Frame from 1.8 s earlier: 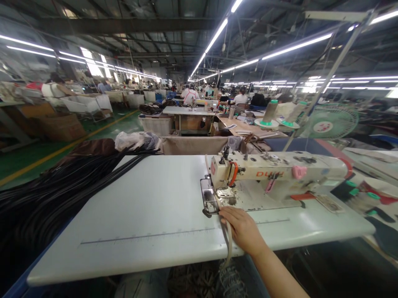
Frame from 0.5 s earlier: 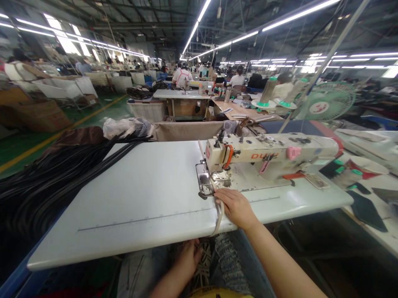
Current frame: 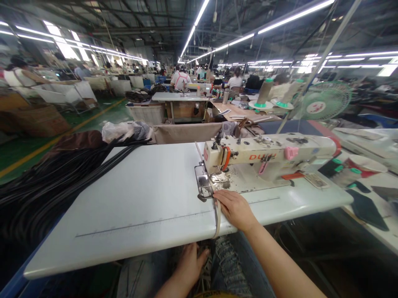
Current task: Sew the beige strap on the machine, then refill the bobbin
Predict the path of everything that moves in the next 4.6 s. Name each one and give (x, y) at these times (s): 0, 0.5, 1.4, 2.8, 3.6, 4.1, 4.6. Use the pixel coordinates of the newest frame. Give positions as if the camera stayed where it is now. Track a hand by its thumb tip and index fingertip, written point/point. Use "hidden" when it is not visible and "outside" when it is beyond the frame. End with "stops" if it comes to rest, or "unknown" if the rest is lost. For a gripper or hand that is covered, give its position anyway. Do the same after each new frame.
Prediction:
long beige strap: (219, 217) (224, 220) (226, 221) (223, 218) stops
left hand: (205, 250)/(201, 247) (227, 267)/(233, 282) (247, 287)/(251, 292) (215, 222)/(213, 201) (193, 229)/(181, 207) (160, 230)/(139, 214) (180, 240)/(175, 212)

